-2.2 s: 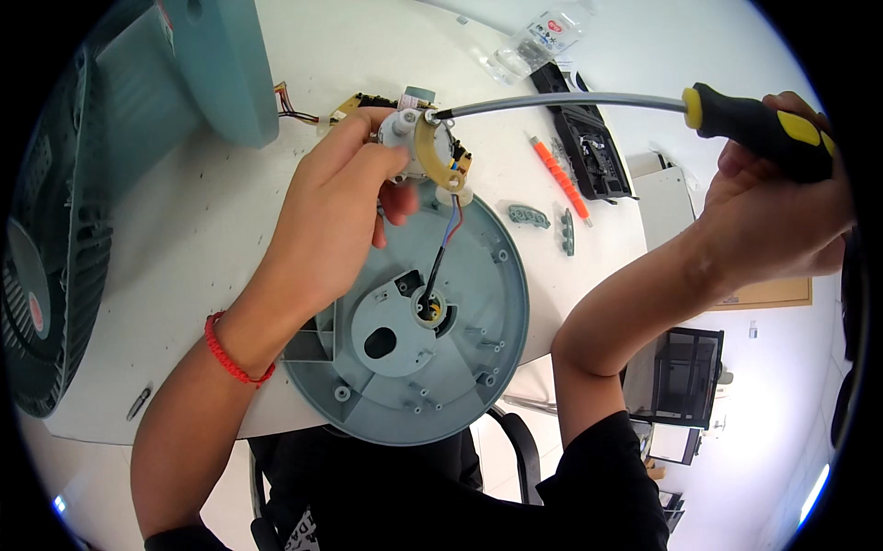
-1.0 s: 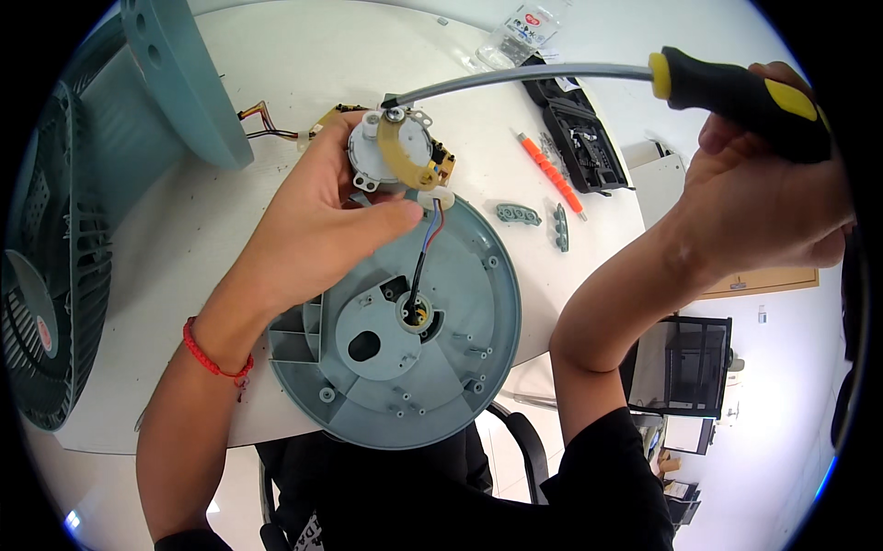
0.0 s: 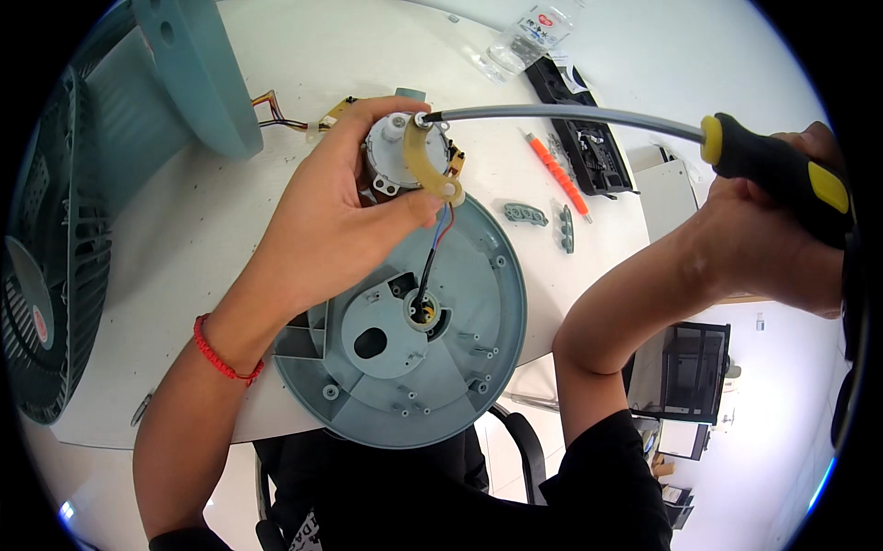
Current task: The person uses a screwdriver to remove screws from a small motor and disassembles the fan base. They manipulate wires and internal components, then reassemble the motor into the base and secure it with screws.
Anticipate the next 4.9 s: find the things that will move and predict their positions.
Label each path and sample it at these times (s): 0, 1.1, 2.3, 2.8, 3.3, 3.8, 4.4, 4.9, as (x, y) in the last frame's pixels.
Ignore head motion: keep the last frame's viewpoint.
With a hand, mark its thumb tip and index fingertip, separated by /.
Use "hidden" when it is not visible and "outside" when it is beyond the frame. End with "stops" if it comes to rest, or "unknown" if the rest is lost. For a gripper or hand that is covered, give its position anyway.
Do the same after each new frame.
black and yellow screwdriver: (709, 138) (699, 173) hidden (678, 182) (672, 175) (671, 222) (679, 185) (678, 186)
small round motor with plastic link arm: (406, 153) (398, 175) (416, 203) (401, 192) (397, 186) (409, 196) stops
left hand: (443, 194)/(420, 113) (413, 214)/(422, 148) (421, 234)/(428, 175) (408, 231)/(412, 172) (405, 224)/(409, 169) (413, 237)/(421, 172) (417, 224)/(418, 166) (417, 223)/(417, 166)

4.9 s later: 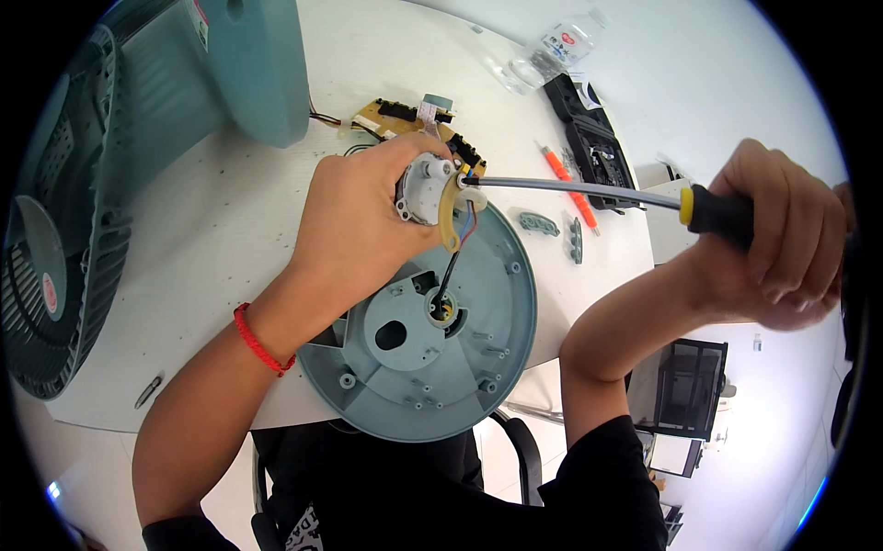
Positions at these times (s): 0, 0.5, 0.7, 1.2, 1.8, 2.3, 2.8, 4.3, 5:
black and yellow screwdriver: (686, 205) (695, 249) (683, 266) (694, 240) (687, 271) (694, 233) (696, 187) (693, 200) (678, 193)
small round motor with plastic link arm: (428, 190) (435, 202) (445, 215) (431, 197) (442, 219) (440, 210) (431, 195) stops
left hand: (434, 223)/(438, 168) (439, 232)/(447, 179) (446, 243)/(455, 191) (433, 229)/(440, 179) (445, 253)/(450, 205) (440, 238)/(441, 187) (443, 230)/(429, 163) (441, 223)/(437, 164) (427, 229)/(426, 171)

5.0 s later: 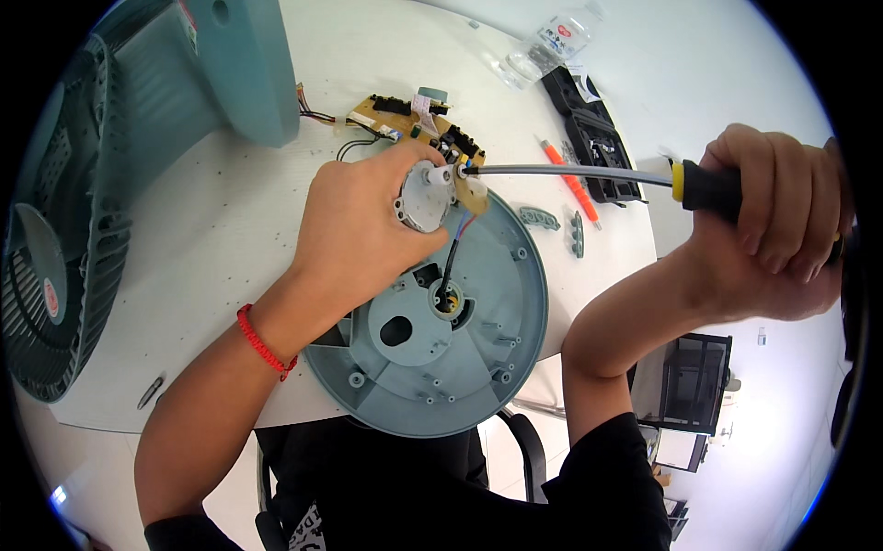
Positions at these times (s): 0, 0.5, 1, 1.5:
black and yellow screwdriver: (677, 182) (693, 189) (692, 197) (716, 261)
small round motor with plastic link arm: (426, 196) (416, 197) (406, 192) (423, 247)
left hand: (429, 227)/(427, 169) (430, 231)/(429, 178) (419, 215)/(419, 164) (455, 263)/(451, 201)

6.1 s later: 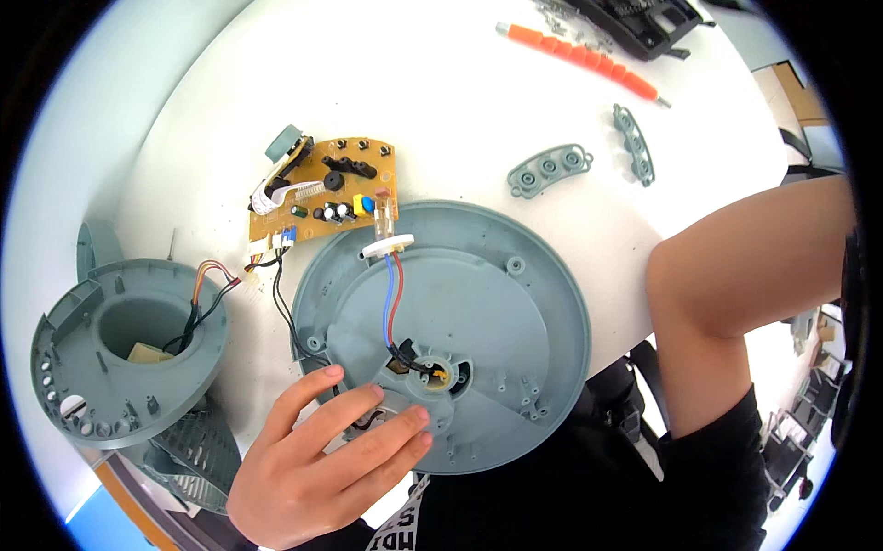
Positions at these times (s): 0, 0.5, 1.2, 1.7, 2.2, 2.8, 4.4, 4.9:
small round motor with plastic link arm: (373, 424) (386, 414) (384, 439) stops
small metal screw: hidden hidden hidden hidden hidden hidden (232, 514) (237, 496)
left hand: (389, 469)/(425, 439) (393, 459)/(431, 436) (373, 499)/(404, 490) (337, 493)/(332, 489) (332, 478)/(324, 470) (323, 469)/(313, 457) (278, 501)/(169, 520) (266, 476)/(184, 515)

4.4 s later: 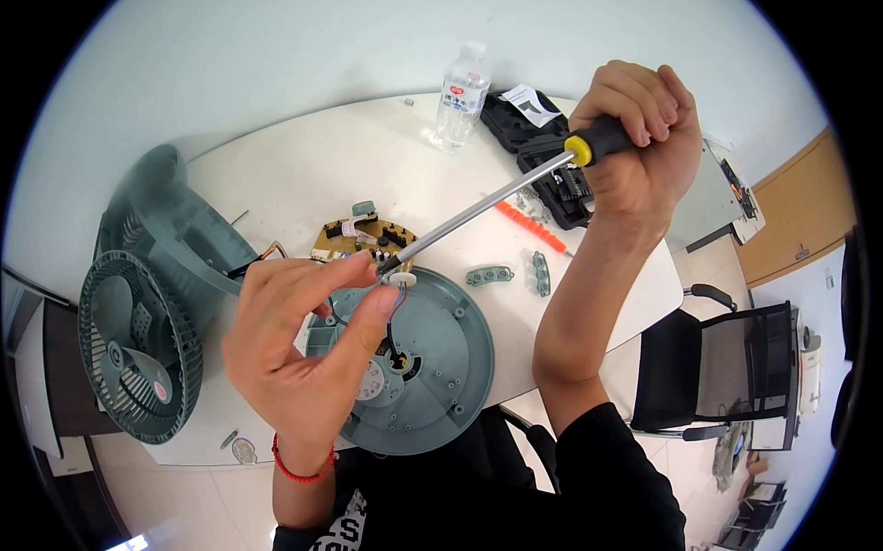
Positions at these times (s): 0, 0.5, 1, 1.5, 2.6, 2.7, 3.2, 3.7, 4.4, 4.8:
black and yellow screwdriver: (577, 152) (570, 154) (710, 266) (613, 429) (586, 439) (584, 436) (591, 437) (570, 440) (524, 455) (535, 445)
small metal screw: (378, 277) (376, 278) (452, 345) (477, 350) (468, 369) (468, 368) (472, 371) (466, 369) (502, 395) (485, 391)
left hand: (378, 297)/(361, 258) (369, 294)/(363, 263) (435, 351)/(432, 348) (467, 356)/(465, 357) (455, 367)/(466, 364) (454, 368)/(466, 365) (452, 363)/(466, 362) (453, 355)/(449, 350) (437, 445)/(429, 443) (494, 492)/(501, 495)
right hand: (666, 76)/(675, 119) (665, 73)/(674, 118) (819, 320)/(796, 342) (678, 492)/(656, 483) (616, 485)/(603, 480) (613, 477)/(608, 474) (649, 475)/(623, 472) (628, 496)/(608, 486) (532, 541)/(538, 525) (590, 528)/(576, 510)

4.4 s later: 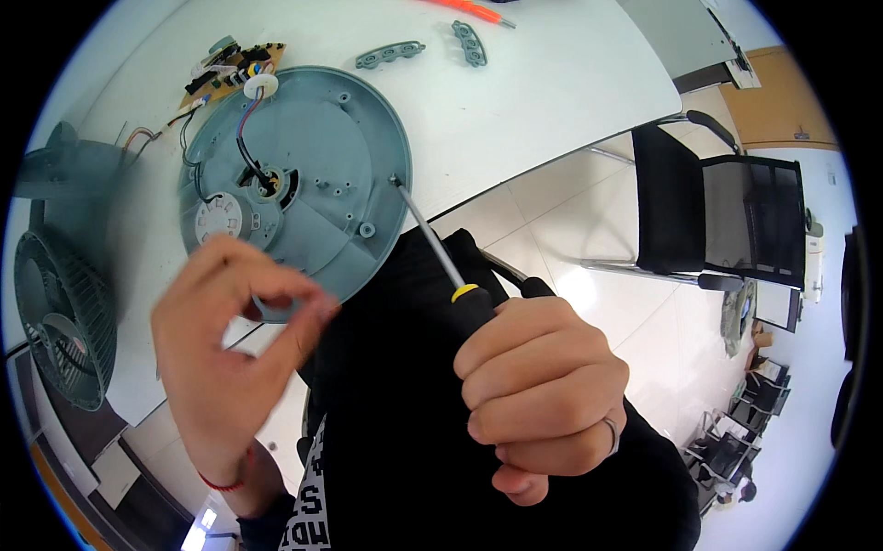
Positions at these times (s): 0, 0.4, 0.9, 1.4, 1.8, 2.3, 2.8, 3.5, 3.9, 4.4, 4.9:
black and yellow screwdriver: (464, 292) (481, 269) (567, 283) (578, 261) (564, 255) (532, 254) (526, 267) (534, 288) (536, 285) (526, 292) (519, 291)
small metal screw: (395, 180) (367, 182) (383, 214) (379, 230) (372, 231) (355, 230) (352, 231) (356, 235) (360, 236) (352, 235) (350, 228)
left hand: (316, 295)/(303, 295) (461, 360)/(476, 362) (563, 339)/(581, 366) (564, 334)/(585, 357) (564, 327)/(584, 354) (565, 322)/(570, 353) (563, 323)/(569, 360) (566, 330)/(572, 364) stops
right hand: (495, 469)/(512, 431) (609, 452)/(579, 402) (756, 374)/(699, 383) (770, 287)/(731, 304) (777, 278)/(727, 305) (792, 303)/(728, 329) (785, 363)/(710, 383) (763, 407)/(696, 413) (764, 391)/(694, 394) (757, 439)/(687, 424) (742, 486)/(678, 445)

